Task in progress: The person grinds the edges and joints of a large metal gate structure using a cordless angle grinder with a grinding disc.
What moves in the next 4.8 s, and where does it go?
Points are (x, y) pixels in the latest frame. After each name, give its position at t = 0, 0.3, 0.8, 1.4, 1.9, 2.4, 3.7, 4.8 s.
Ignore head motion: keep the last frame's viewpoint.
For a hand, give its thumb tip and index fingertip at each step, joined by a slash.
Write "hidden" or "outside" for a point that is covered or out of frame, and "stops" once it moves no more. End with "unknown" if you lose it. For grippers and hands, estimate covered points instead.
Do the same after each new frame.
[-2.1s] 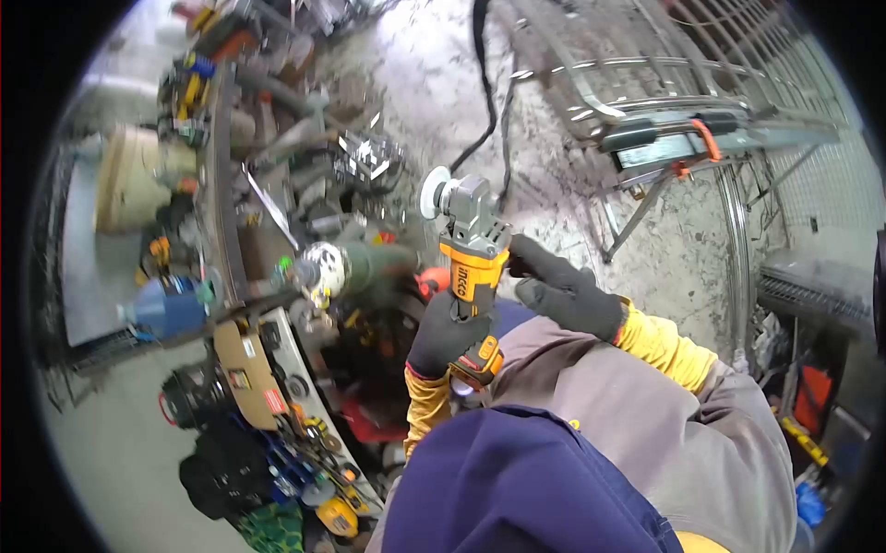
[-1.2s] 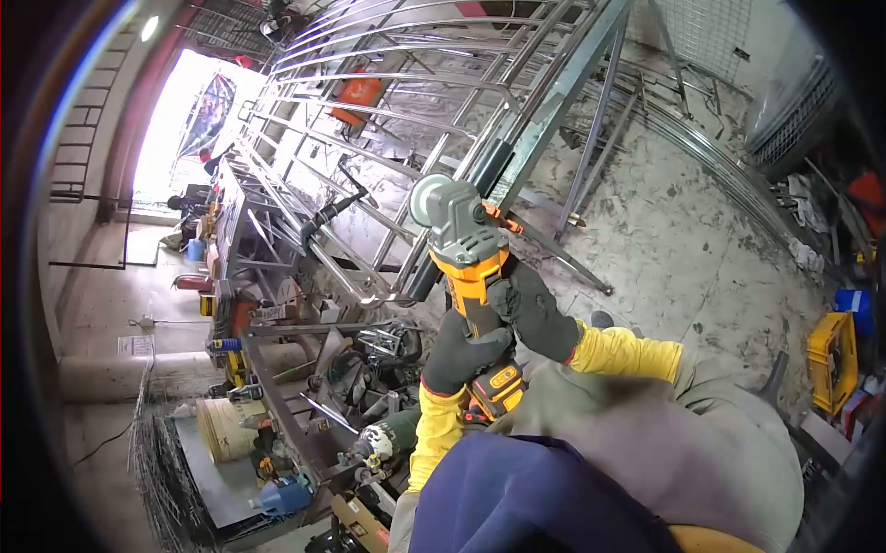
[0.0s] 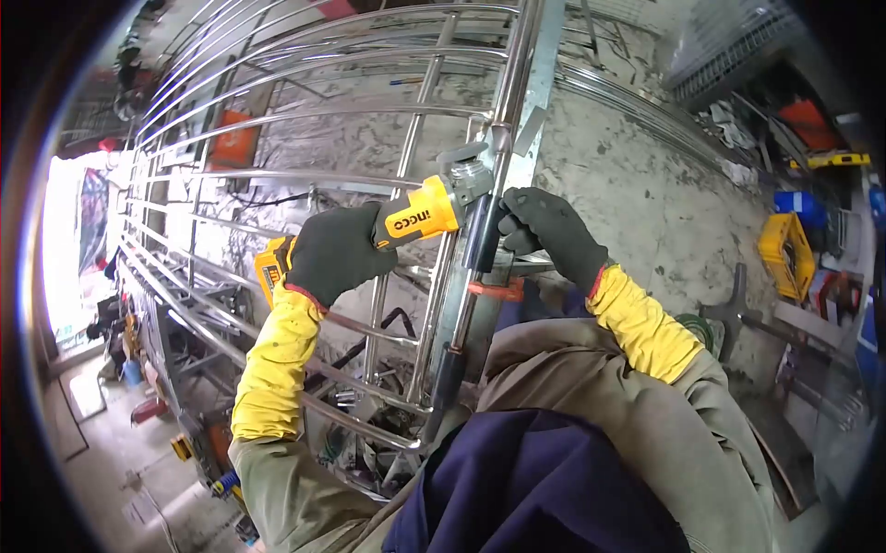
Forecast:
yellow cordless angle grinder: (399, 223) (403, 208) (401, 201) (462, 214) (572, 201) (612, 270) (611, 314) (629, 366)
small worn grey abrasive disc: (464, 152) (478, 159) (487, 160) (485, 73) (541, 49) (567, 164) (553, 250) (613, 283)
metal flange nut: hidden hidden hidden hidden hidden (567, 164) (553, 248) hidden
left hand: (391, 252)/(382, 222) (390, 235)/(384, 206) (382, 222)/(379, 190) (498, 278)/(470, 245) (616, 259)/(596, 219) (635, 315)/(600, 309) outside outside
right hand: (513, 196)/(501, 206) (512, 191)/(501, 201) (512, 201)/(497, 208) (544, 226)/(514, 208) (603, 186)/(577, 177) (622, 187)/(603, 133) (585, 266)/(544, 279) (635, 318)/(603, 327)

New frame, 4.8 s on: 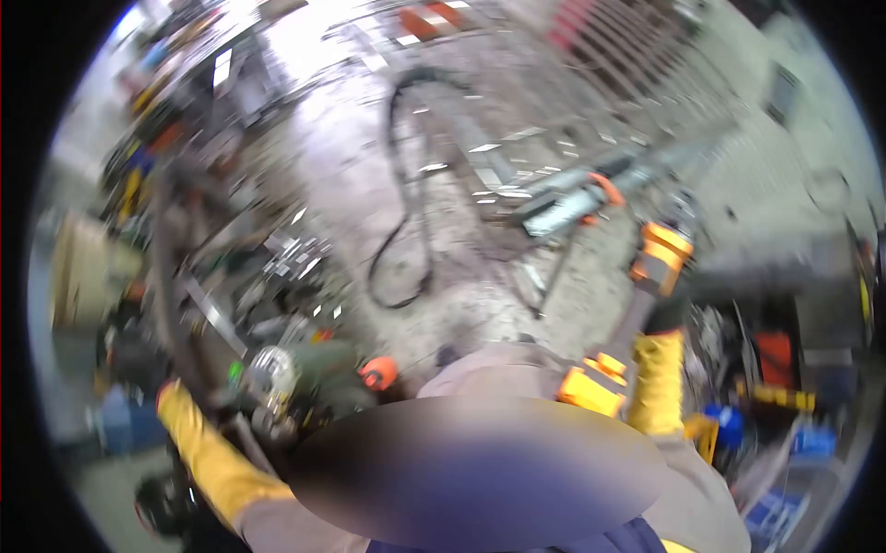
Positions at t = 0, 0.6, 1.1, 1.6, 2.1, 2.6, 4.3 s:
yellow cordless angle grinder: (644, 297) (683, 305) (685, 334) (687, 319) (689, 305) (690, 309) (666, 259)
small worn grey abrasive disc: (680, 207) (723, 233) (732, 237) (740, 240) (735, 219) (738, 227) (301, 421)
left hand: (125, 351)/(115, 350) (734, 261)/(759, 208) (756, 278)/(757, 265) (747, 264)/(724, 254) (740, 223)/(720, 205) (739, 218)/(713, 193) (281, 417)/(288, 405)
right hand: (671, 252)/(654, 240) (734, 258)/(710, 236) (725, 288)/(723, 272) (731, 270)/(728, 253) (735, 250)/(719, 225) (742, 249)/(716, 233) (692, 198)/(669, 182)

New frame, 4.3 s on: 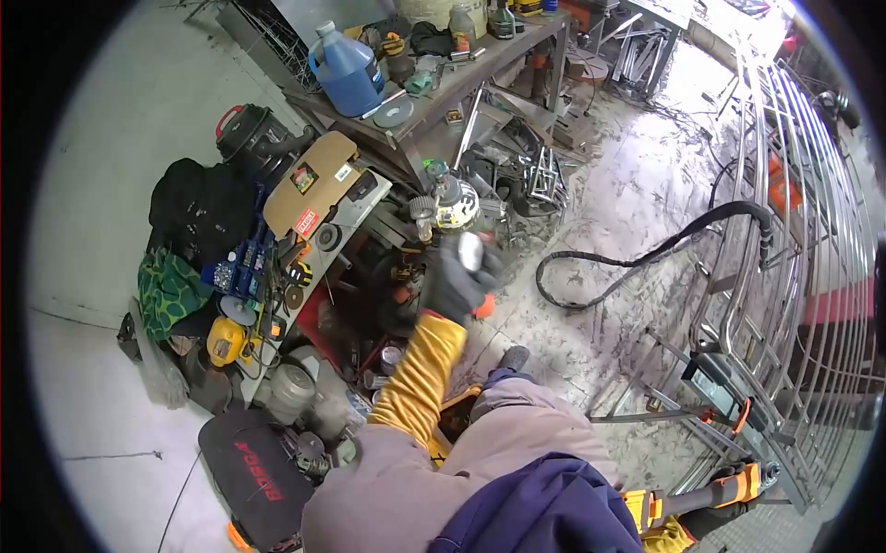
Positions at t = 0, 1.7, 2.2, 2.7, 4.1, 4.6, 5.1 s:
yellow cordless angle grinder: (713, 494) (708, 473) (694, 520) (688, 509) (696, 486) (670, 532) (666, 539)
small worn grey abrasive disc: (471, 252) (480, 318) (519, 210) hidden hidden hidden hidden
large grey abrasive disc: (393, 111) (393, 111) (393, 111) hidden (740, 323) (737, 537) outside
left hand: (465, 231)/(482, 234) (477, 316)/(483, 314) (532, 215)/(526, 220) (457, 72)/(450, 67) (715, 317)/(722, 311) (730, 520)/(746, 533) (707, 552)/outside
right hand: (764, 484)/(770, 458) (769, 436)/(769, 429) (741, 532)/(755, 515) (737, 506)/(752, 488) (750, 497)/(755, 460) (706, 552)/(721, 524) outside/(712, 536)

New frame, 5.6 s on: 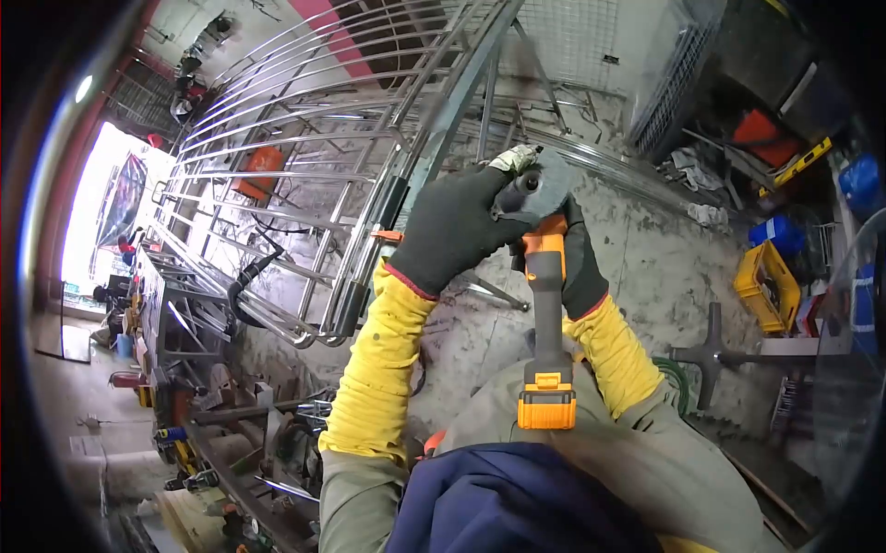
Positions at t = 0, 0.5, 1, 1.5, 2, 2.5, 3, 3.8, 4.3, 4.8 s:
yellow cordless angle grinder: (547, 293) (546, 293) (550, 289) (521, 300) (514, 301) (517, 300) (512, 302) (514, 293) stops
large grey abrasive disc: (534, 184) (535, 179) (536, 169) (485, 186) (496, 192) (492, 186) (476, 189) (499, 179) stops
left hand: (533, 223)/(522, 155) (448, 188)/(440, 175) (419, 328)/(413, 323) (390, 216)/(385, 195) (484, 192)/(480, 170) (480, 195)/(456, 175) (473, 209)/(447, 185) (452, 189)/(438, 191) (462, 186)/(443, 186) (466, 192)/(457, 189)
right hand: (562, 200)/(527, 197) (560, 202)/(523, 201) (556, 195)/(501, 214) (519, 200)/(467, 220) (505, 206)/(475, 206) (500, 215)/(480, 200) (502, 203)/(468, 214) (505, 195)/(469, 207) (516, 192)/(472, 208) (515, 190)/(473, 199)

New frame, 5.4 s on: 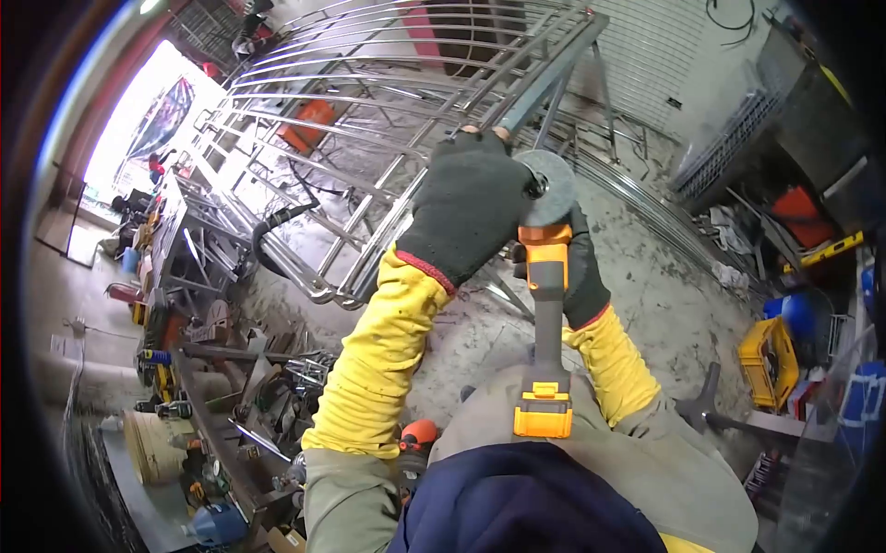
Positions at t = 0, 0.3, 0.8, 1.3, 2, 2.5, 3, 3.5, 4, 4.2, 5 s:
left hand: (520, 190)/(522, 181) (529, 193)/(531, 177) (546, 218)/(523, 176) (535, 184)/(511, 183) (528, 198)/(528, 192) (528, 199)/(525, 191) (526, 201)/(523, 191) (517, 199)/(528, 184) (496, 176)/(504, 157) (500, 167)/(480, 142) (519, 170)/(490, 134)

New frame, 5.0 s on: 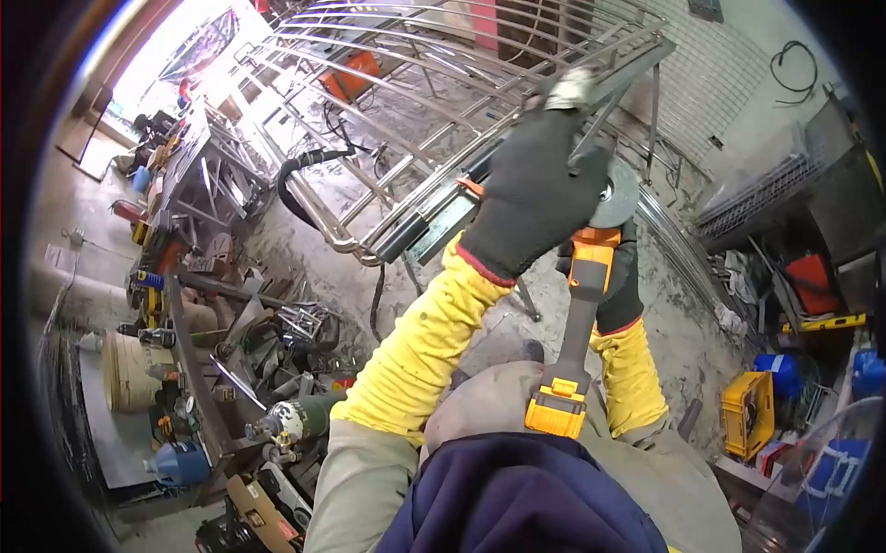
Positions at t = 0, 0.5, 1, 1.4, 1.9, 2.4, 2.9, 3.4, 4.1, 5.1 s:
yellow cordless angle grinder: (584, 301) (579, 301) (573, 308) (594, 305) (614, 304) (624, 288) (672, 283) (634, 275) (590, 241) (433, 122)
large grey abrasive disc: (611, 191) (598, 187) (610, 191) (618, 194) (652, 195) (642, 177) (710, 193) (610, 170) (547, 159) (491, 99)
metal flange nut: (590, 186) (591, 185) (606, 190) (618, 194) (655, 193) (642, 176) (710, 190) hidden hidden hidden
left hand: (605, 166)/(582, 124) (588, 163)/(568, 151) (624, 224)/(649, 178) (566, 234)/(550, 222) (456, 239)/(503, 252) (576, 238)/(578, 237) (649, 313)/(647, 301) (639, 317)/(636, 303) (612, 279)/(612, 257) (415, 136)/(415, 119)
right hand: (628, 209)/(578, 204) (618, 209)/(574, 200) (600, 228)/(571, 207) (647, 220)/(596, 209) (671, 227)/(603, 206) (672, 213)/(611, 207) (726, 231)/(679, 217) (659, 252)/(636, 229) (606, 222)/(595, 203) (510, 141)/(494, 140)

